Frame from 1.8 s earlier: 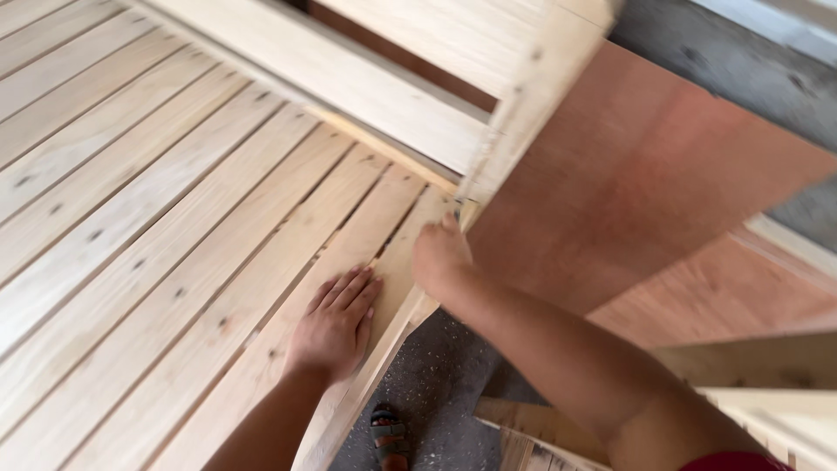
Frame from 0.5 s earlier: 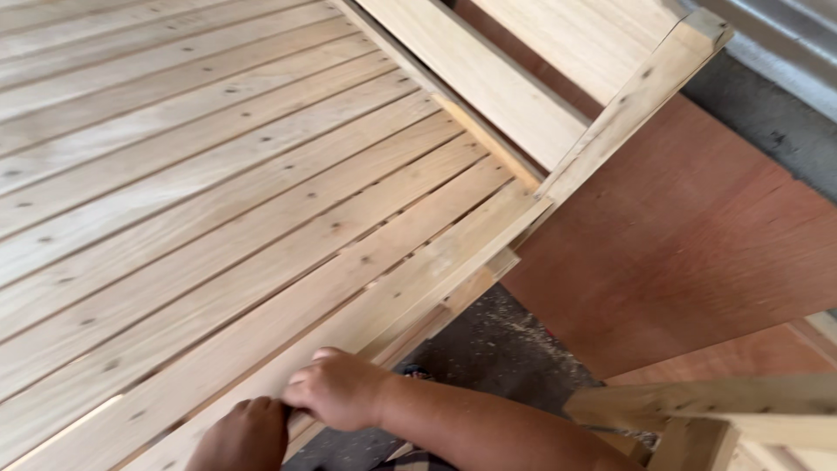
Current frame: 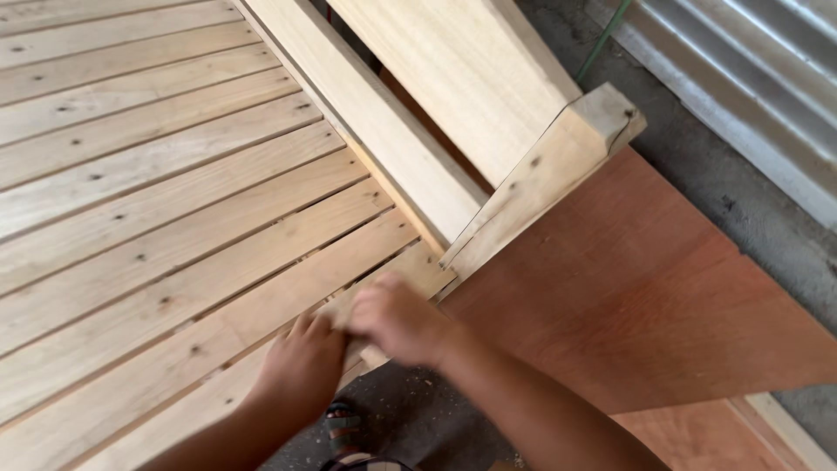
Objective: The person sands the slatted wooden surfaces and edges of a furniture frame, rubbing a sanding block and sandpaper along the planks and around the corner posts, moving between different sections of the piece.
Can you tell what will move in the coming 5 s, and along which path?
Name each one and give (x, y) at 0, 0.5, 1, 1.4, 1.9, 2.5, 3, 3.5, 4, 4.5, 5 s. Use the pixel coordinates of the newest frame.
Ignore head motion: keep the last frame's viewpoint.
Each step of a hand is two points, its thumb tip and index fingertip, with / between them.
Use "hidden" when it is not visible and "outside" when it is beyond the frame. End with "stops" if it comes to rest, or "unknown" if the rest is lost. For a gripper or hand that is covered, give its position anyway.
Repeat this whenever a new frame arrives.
folded piece of sandpaper: hidden hidden outside outside (327, 351) outside outside (337, 328) (146, 467) outside outside
left hand: (339, 351)/(340, 342) (415, 304)/(414, 302) outside outside (347, 357)/(344, 349) outside outside (317, 326)/(265, 346) (153, 462)/outside outside outside
right hand: (348, 334)/(354, 338) (406, 263)/(396, 248) (203, 337)/(183, 330) (138, 368)/(103, 360) (153, 369)/(90, 364) (145, 378)/(76, 371) (148, 372)/(74, 365) (125, 365)/(53, 359) (156, 425)/(105, 433) (152, 424)/(110, 430) (158, 420)/(117, 426)

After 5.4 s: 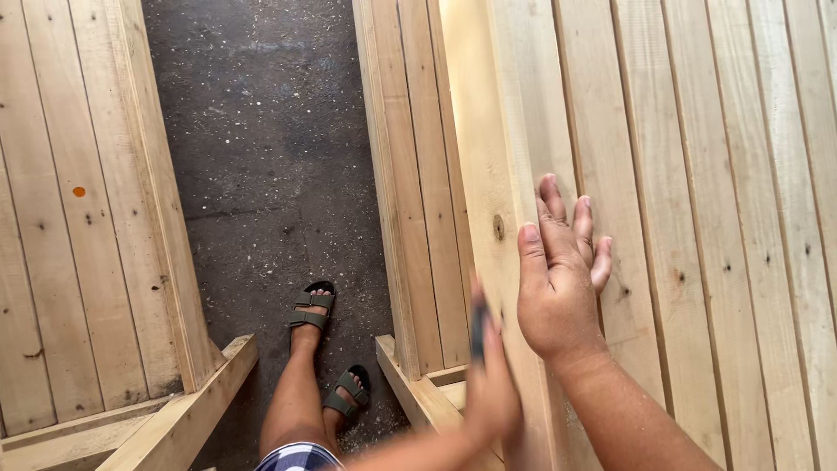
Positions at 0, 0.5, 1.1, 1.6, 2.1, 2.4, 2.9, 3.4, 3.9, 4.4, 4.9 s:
folded piece of sandpaper: (479, 327) (534, 361) (500, 239) outside (465, 113) (478, 246) (462, 172) (458, 139) (473, 326) (449, 101) outside
left hand: (488, 318)/(479, 277) (557, 381)/(556, 314) (528, 201)/(488, 133) outside (479, 102)/(476, 51) (490, 235)/(477, 180) (456, 147)/(448, 101) (448, 87)/(441, 56) (472, 300)/(458, 255) (449, 74)/(433, 48) outside
right hand: (528, 233)/(529, 197) (543, 216)/(542, 166) (528, 211)/(545, 158) (529, 214)/(540, 161) (530, 215)/(543, 159) (536, 210)/(548, 155) (536, 204)/(549, 151) (536, 212)/(548, 157) (514, 175)/(533, 117) (505, 186)/(523, 129) (496, 182)/(513, 128)

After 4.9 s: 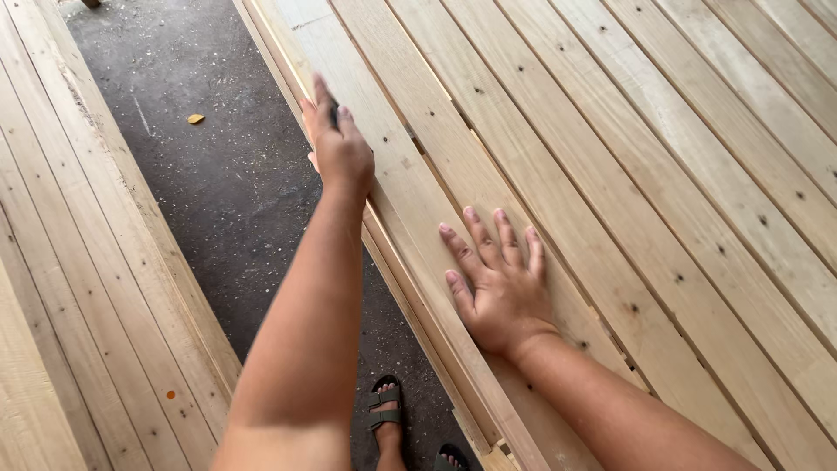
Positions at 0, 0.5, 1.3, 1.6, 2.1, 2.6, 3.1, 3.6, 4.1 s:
folded piece of sandpaper: (333, 114) (409, 228) (439, 300) (378, 172) (355, 144) (373, 186) (423, 287) (334, 109) (372, 200)
left hand: (343, 103)/(315, 63) (419, 218)/(395, 176) (415, 269)/(418, 247) (346, 153)/(386, 155) (325, 119)/(363, 126) (340, 155)/(369, 168) (415, 269)/(397, 238) (343, 135)/(304, 74) (379, 205)/(350, 143)
right hand: (452, 274)/(446, 226) (456, 268)/(448, 221) (429, 197)/(420, 152) (431, 197)/(420, 153) (426, 201)/(417, 155) (419, 209)/(412, 162) (431, 201)/(423, 157) (465, 272)/(461, 225) (459, 264)/(462, 214)

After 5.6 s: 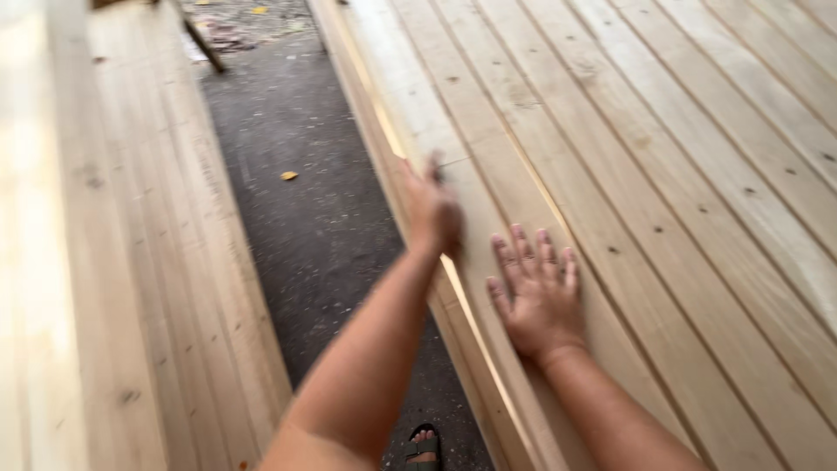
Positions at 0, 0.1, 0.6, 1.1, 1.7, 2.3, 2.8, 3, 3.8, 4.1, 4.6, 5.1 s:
folded piece of sandpaper: (437, 173) (465, 215) (480, 314) (517, 409) (540, 448) (493, 331) (496, 318) (457, 230) (369, 72) (474, 295) (423, 185) (421, 179)
left hand: (440, 183)/(438, 139) (468, 232)/(456, 194) (478, 319)/(470, 288) (517, 405)/(502, 362) (537, 442)/(518, 392) (492, 331)/(485, 294) (500, 326)/(471, 285) (459, 239)/(441, 203) (371, 66)/(360, 45) (473, 297)/(462, 270) (422, 185)/(418, 171) (420, 182)/(418, 166)
right hand: (489, 278)/(497, 231) (496, 285)/(502, 238) (529, 344)/(535, 293) (532, 345)/(537, 292) (540, 332)/(542, 283) (532, 335)/(536, 285) (522, 332)/(525, 286) (521, 337)/(523, 290) (468, 219)/(463, 181) (471, 211)/(467, 173) (478, 205)/(473, 167) (480, 204)/(473, 165)

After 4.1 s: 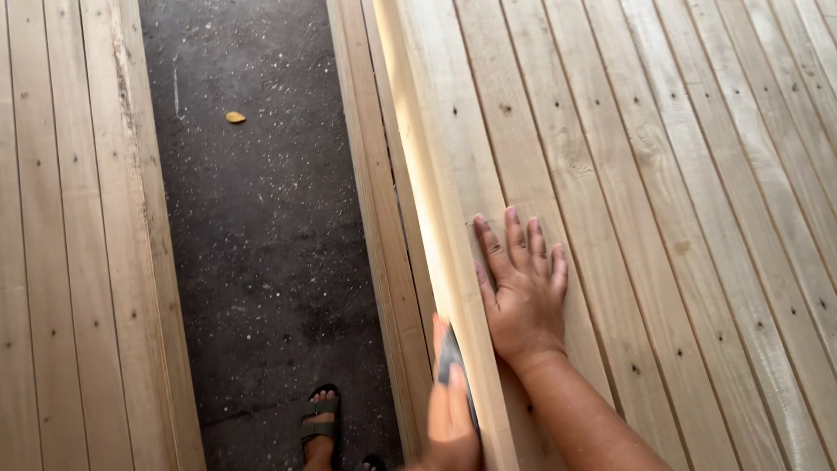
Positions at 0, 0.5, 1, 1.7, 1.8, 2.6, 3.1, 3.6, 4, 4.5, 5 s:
folded piece of sandpaper: (451, 358) (419, 210) (418, 201) (438, 271) (458, 367) outside (421, 221) (421, 241) (401, 135) (398, 72) (396, 59)
left hand: (453, 364)/(442, 321) (422, 213)/(415, 188) (420, 208)/(416, 182) (445, 282)/(435, 246) (463, 369)/(449, 324) outside (424, 209)/(419, 192) (424, 229)/(442, 237) (403, 134)/(424, 139) (401, 73)/(396, 56) (398, 56)/(403, 47)
right hand: (475, 266)/(481, 220) (484, 261)/(489, 215) (487, 260)/(491, 213) (478, 256)/(484, 210) (475, 254)/(480, 209) (453, 199)/(449, 158) (452, 140)/(452, 100) stops

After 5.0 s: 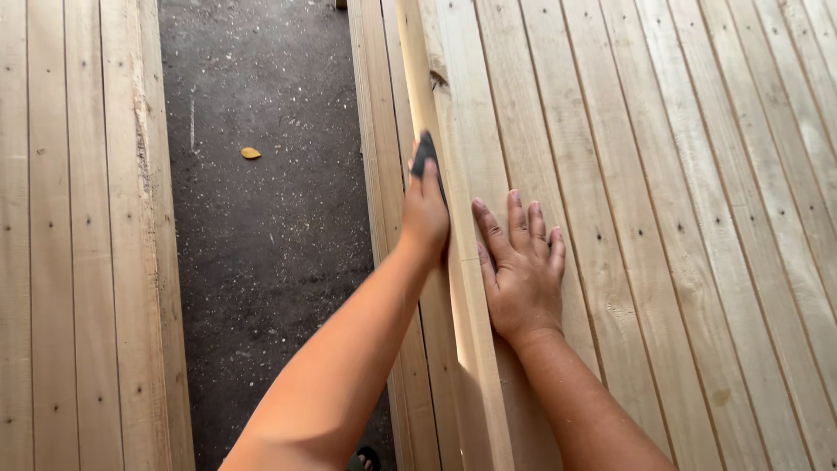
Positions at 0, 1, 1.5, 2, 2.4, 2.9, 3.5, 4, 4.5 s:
folded piece of sandpaper: (425, 157) outside (403, 31) (401, 49) (420, 206) (421, 247) (424, 223) (397, 23) (403, 15)
left hand: (428, 158)/(432, 141) (424, 1)/outside (406, 19)/(423, 28) (403, 43)/(405, 34) (424, 193)/(431, 186) (427, 229)/(454, 234) (428, 222)/(424, 203) (403, 23)/(406, 10) (409, 6)/outside
right hand: (478, 248)/(479, 204) (459, 220)/(458, 178) (454, 122)/(451, 82) (462, 117)/(459, 77) (457, 116)/(453, 76) (458, 114)/(454, 75) (448, 114)/(445, 77) (436, 84)/(432, 43) outside

